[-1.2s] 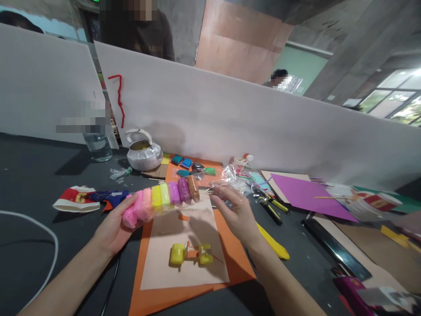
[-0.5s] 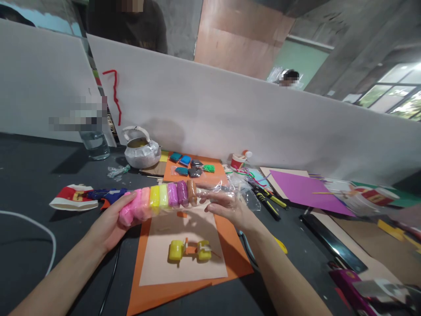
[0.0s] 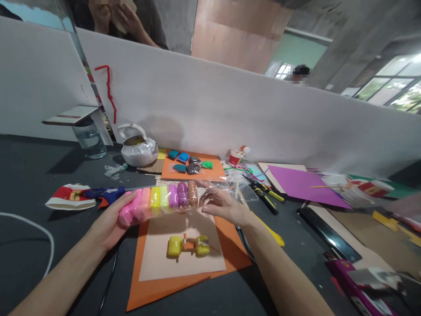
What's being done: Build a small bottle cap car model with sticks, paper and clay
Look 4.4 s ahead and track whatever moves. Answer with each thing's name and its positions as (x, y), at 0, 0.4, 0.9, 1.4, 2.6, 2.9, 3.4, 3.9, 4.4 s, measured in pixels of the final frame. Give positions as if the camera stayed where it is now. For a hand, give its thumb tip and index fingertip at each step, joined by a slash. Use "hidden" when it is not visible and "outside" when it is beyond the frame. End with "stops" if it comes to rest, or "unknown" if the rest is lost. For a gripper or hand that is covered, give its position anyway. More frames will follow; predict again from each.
clear bag of colorful clay packets: (167, 197) (166, 195) (159, 190) (157, 188) (156, 182) (158, 185) (139, 172) (136, 169) (144, 177)
brown clay packet: (193, 194) (192, 193) (191, 192) (192, 190) (206, 179) (209, 176) (222, 174) (220, 155) (230, 161)
left hand: (137, 195)/(143, 191) (134, 192)/(140, 188) (127, 187)/(131, 183) (124, 186)/(129, 182) (123, 184)/(127, 178) (125, 184)/(124, 178) (105, 176)/(106, 176) (101, 175)/(102, 173) (106, 178)/(107, 173)
right hand: (202, 210)/(193, 182) (201, 206)/(194, 182) (202, 204)/(194, 179) (205, 191)/(201, 193) unknown

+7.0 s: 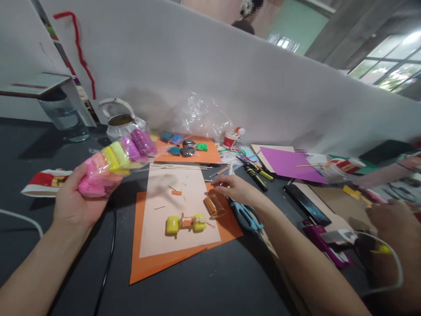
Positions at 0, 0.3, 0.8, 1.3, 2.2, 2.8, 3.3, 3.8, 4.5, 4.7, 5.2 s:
clear bag of colorful clay packets: (128, 151) (119, 148) (116, 149) (125, 156) (135, 161) (140, 166) (143, 165) (146, 167) (153, 171) (152, 173) (157, 173)
black clay packet: (189, 144) (189, 144) (189, 143) (197, 124) (223, 120) (214, 148) (217, 142) (213, 148) (209, 155) (206, 156) (211, 150)
left hand: (92, 164)/(101, 154) (86, 166)/(93, 153) (87, 168)/(90, 155) (93, 169)/(96, 156) (97, 166)/(97, 158) (96, 165)/(99, 157) (100, 166)/(104, 157) (106, 167)/(110, 158) (117, 170)/(121, 163) (122, 174)/(125, 165) (126, 179)/(129, 170)
right hand: (211, 188)/(211, 188) (207, 165)/(207, 166) (186, 137)/(189, 135) (196, 120)/(197, 120) (224, 119)/(220, 119) (216, 142)/(216, 147) (216, 134)/(213, 140) (221, 152)/(207, 142) (219, 160)/(212, 146) (220, 161)/(213, 153) (226, 156)/(221, 153)

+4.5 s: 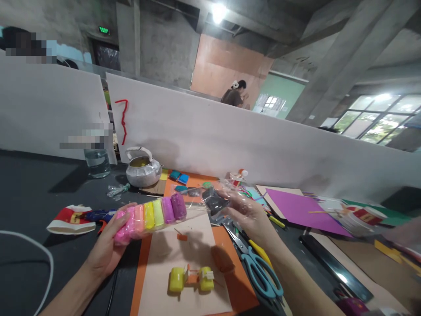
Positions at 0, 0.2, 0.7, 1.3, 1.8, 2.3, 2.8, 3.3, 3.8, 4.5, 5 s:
clear bag of colorful clay packets: (161, 212) (160, 214) (164, 214) (177, 224) (174, 236) (167, 240) (166, 237) (171, 240) (172, 238) (168, 233) (168, 238)
black clay packet: (214, 201) (212, 201) (215, 195) (220, 195) (205, 207) (193, 211) (191, 216) (192, 216) (195, 213) (181, 211) (180, 215)
left hand: (131, 211)/(134, 202) (133, 214)/(137, 204) (136, 220)/(140, 210) (158, 227)/(156, 216) (166, 251)/(171, 220) (167, 250)/(172, 220) (168, 248)/(165, 206) (181, 234)/(177, 193) (186, 243)/(178, 198) (180, 237)/(171, 189) (173, 231)/(172, 190)
right hand: (223, 206)/(216, 193) (224, 207)/(218, 199) (229, 203)/(225, 200) (232, 200)/(230, 199) (223, 207)/(220, 210) (214, 220)/(198, 222) (208, 217)/(199, 217) (206, 217)/(196, 219) (208, 206)/(202, 208) (195, 234)/(189, 222) (196, 243)/(190, 238)

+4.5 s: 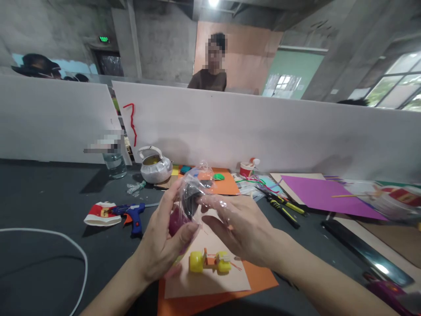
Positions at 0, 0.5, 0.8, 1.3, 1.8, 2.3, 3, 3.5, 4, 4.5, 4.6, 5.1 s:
clear bag of colorful clay packets: (182, 218) (183, 222) (184, 224) (187, 233) (182, 234) (174, 235) (169, 236) (164, 241) (165, 241) (164, 239) stops
black clay packet: (191, 198) (192, 201) (197, 210) (195, 223) (191, 220) (187, 216) (182, 217) (172, 224) (175, 220) (174, 217) (174, 216) (170, 218)
left hand: (193, 221)/(181, 180) (187, 216)/(183, 180) (194, 225)/(188, 185) (181, 228)/(188, 186) (178, 211)/(181, 182) (171, 198)/(179, 183) (170, 191)/(178, 199) (166, 191)/(173, 196) (165, 190)/(171, 199) (166, 191)/(170, 197) (165, 191)/(169, 197) (161, 187)/(168, 195)
right hand: (206, 217)/(200, 207) (208, 224)/(202, 221) (205, 203)/(194, 200) (195, 213)/(196, 223) (200, 219)/(184, 219) (197, 227)/(198, 239) (179, 235)/(177, 213) (182, 234)/(171, 233) (183, 232)/(185, 235) (185, 225)/(178, 235) (188, 222)/(179, 235) (194, 222)/(182, 235)

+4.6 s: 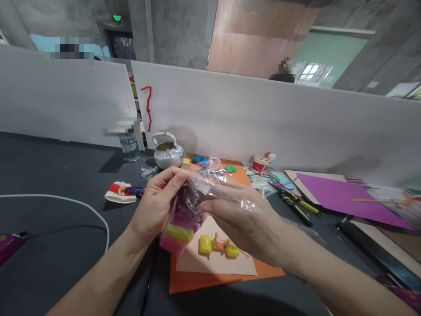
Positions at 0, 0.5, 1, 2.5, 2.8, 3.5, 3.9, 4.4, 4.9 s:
clear bag of colorful clay packets: (184, 218) (182, 217) (182, 223) (235, 148) (217, 152) (214, 158) stops
black clay packet: (191, 200) (186, 202) (187, 206) (237, 151) (227, 154) (226, 160) stops
left hand: (191, 173)/(193, 180) (187, 169)/(192, 178) (191, 175)/(196, 184) (254, 122)/(253, 114) (216, 153)/(213, 146) unknown
right hand: (211, 206)/(201, 216) (216, 207)/(202, 217) (206, 221)/(191, 225) (242, 141)/(237, 142) (226, 144)/(223, 147) (220, 171)/(220, 167) (253, 175)/(249, 175) (247, 241)/(240, 237) (251, 236)/(243, 229)

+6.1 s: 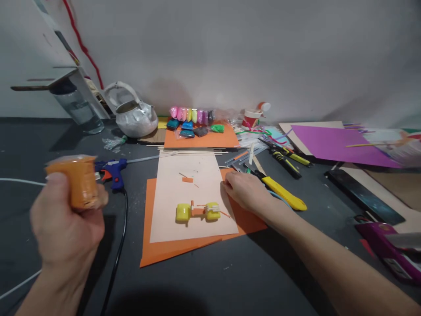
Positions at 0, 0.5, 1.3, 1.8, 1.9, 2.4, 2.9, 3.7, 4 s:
brown clay packet: (74, 182) (127, 184) (157, 197) (274, 174) (285, 170) (241, 233) (367, 154) (185, 275) (185, 273)
short thin wooden stick: (224, 182) (212, 185) (194, 190) stops
left hand: (76, 167)/(84, 173) (127, 178)/(131, 179) (160, 199)/(161, 187) (146, 189)/(140, 183) (140, 191)/(131, 178) (250, 249)/(241, 227) (126, 188)/(118, 148) (190, 265)/(191, 280) (175, 266)/(191, 270)
right hand: (222, 184)/(227, 189) (184, 176)/(189, 174) (213, 182)/(212, 188) (300, 176)/(293, 182) (304, 173)/(302, 175) (258, 231)/(270, 230) (374, 165)/(398, 180) (198, 276)/(211, 287) (199, 270)/(202, 280)

